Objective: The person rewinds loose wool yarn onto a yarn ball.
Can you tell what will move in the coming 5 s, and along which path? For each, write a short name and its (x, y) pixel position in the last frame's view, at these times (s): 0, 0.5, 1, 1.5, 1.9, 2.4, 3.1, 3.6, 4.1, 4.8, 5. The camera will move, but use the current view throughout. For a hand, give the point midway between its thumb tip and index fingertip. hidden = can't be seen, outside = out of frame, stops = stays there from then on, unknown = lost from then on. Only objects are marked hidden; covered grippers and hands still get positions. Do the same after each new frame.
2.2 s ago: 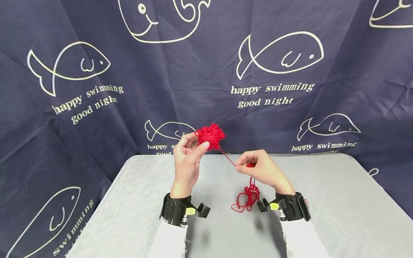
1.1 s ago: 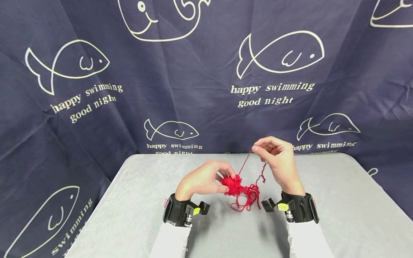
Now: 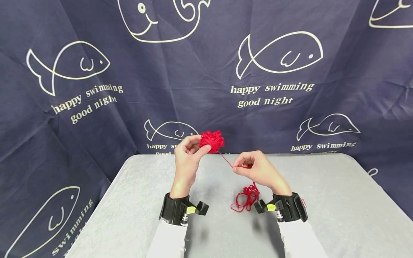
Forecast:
red yarn ball: (212, 141) (211, 147) (225, 169) (233, 185) (233, 185) (222, 149) (213, 142) (216, 144) (223, 156) (235, 180) (235, 182)
left hand: (205, 143) (206, 148) (222, 169) (229, 185) (227, 186) (213, 153) (207, 144) (209, 147) (218, 157) (229, 180) (229, 183)
right hand: (233, 171) (234, 172) (244, 158) (250, 149) (246, 151) (233, 165) (226, 171) (233, 166) (244, 155) (255, 145) (253, 145)

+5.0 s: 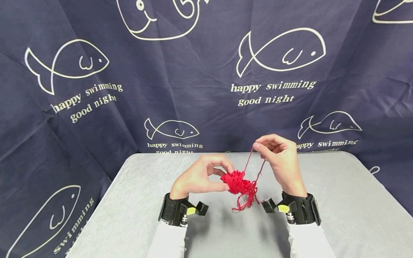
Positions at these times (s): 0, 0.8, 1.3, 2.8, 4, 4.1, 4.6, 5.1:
red yarn ball: (236, 182) (227, 150) (216, 138) (238, 171) (223, 154) (228, 161) (239, 175) (231, 154)
loose red yarn: (250, 193) (243, 193) (242, 193) (253, 182) (253, 183) (255, 179) (259, 177) (249, 182)
left hand: (230, 182) (217, 153) (210, 140) (230, 173) (222, 159) (225, 164) (234, 179) (224, 161)
right hand: (254, 144) (230, 161) (223, 170) (241, 153) (238, 156) (242, 153) (246, 150) (234, 161)

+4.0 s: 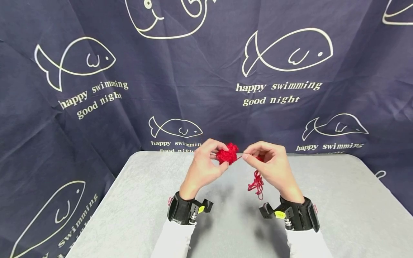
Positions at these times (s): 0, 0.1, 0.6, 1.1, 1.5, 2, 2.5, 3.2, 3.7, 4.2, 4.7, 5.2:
red yarn ball: (227, 153) (232, 161) (243, 175) (236, 154) (216, 136) (219, 139) (232, 155) (241, 164) (223, 137) (219, 139) (233, 158) (240, 170)
loose red yarn: (257, 183) (259, 179) (263, 177) (253, 182) (245, 187) (253, 185) (264, 179) (260, 177) (245, 183) (247, 184) (257, 175) (261, 175)
left hand: (226, 158) (229, 164) (238, 178) (229, 160) (212, 142) (216, 147) (227, 161) (232, 170) (216, 145) (214, 143) (231, 159) (238, 172)
right hand: (243, 156) (247, 153) (251, 150) (238, 161) (229, 171) (238, 163) (252, 152) (248, 152) (231, 164) (232, 165) (249, 152) (251, 149)

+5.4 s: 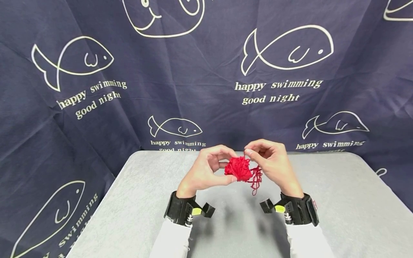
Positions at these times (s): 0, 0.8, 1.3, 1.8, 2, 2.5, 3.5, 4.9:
red yarn ball: (238, 168) (221, 142) (222, 149) (235, 175) (236, 173) (223, 144) (237, 171) (234, 176)
loose red yarn: (256, 177) (241, 185) (246, 184) (257, 171) (253, 173) (241, 188) (259, 175) (257, 173)
left hand: (235, 169) (217, 142) (219, 148) (234, 175) (232, 174) (217, 142) (234, 171) (231, 175)
right hand: (245, 152) (229, 166) (233, 163) (245, 153) (241, 154) (230, 165) (243, 154) (245, 151)

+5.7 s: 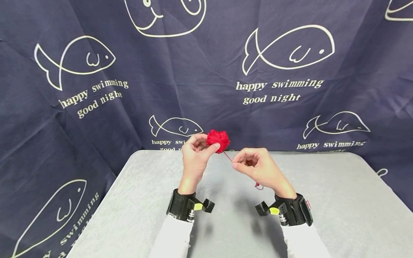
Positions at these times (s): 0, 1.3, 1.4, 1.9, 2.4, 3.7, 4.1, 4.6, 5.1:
red yarn ball: (218, 141) (233, 158) (228, 150) (217, 141) (233, 168) (215, 140) (233, 172) (234, 160) (220, 140)
loose red yarn: (257, 184) (258, 177) (256, 178) (253, 167) (265, 160) (246, 165) (257, 155) (252, 156) (245, 161)
left hand: (212, 142) (225, 159) (221, 151) (211, 143) (231, 166) (211, 142) (230, 170) (229, 160) (214, 141)
right hand: (232, 166) (239, 155) (237, 158) (233, 163) (248, 151) (229, 165) (243, 153) (239, 155) (230, 163)

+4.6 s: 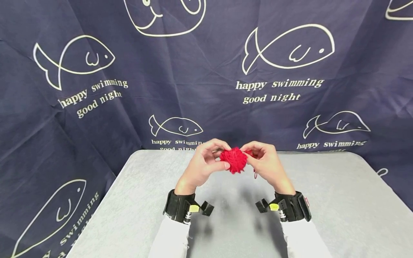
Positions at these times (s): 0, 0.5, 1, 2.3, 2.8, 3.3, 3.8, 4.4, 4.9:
red yarn ball: (234, 160) (220, 140) (220, 139) (243, 177) (227, 143) (227, 149) (243, 178) (219, 139) (215, 140)
loose red yarn: (252, 156) (245, 161) (250, 158) (260, 152) (244, 163) (251, 160) (257, 153) (241, 160) (245, 157)
left hand: (229, 160) (214, 140) (215, 141) (238, 177) (221, 145) (223, 149) (238, 176) (212, 139) (212, 140)
right hand: (238, 154) (229, 163) (235, 158) (247, 149) (232, 162) (239, 160) (246, 154) (231, 164) (234, 159)

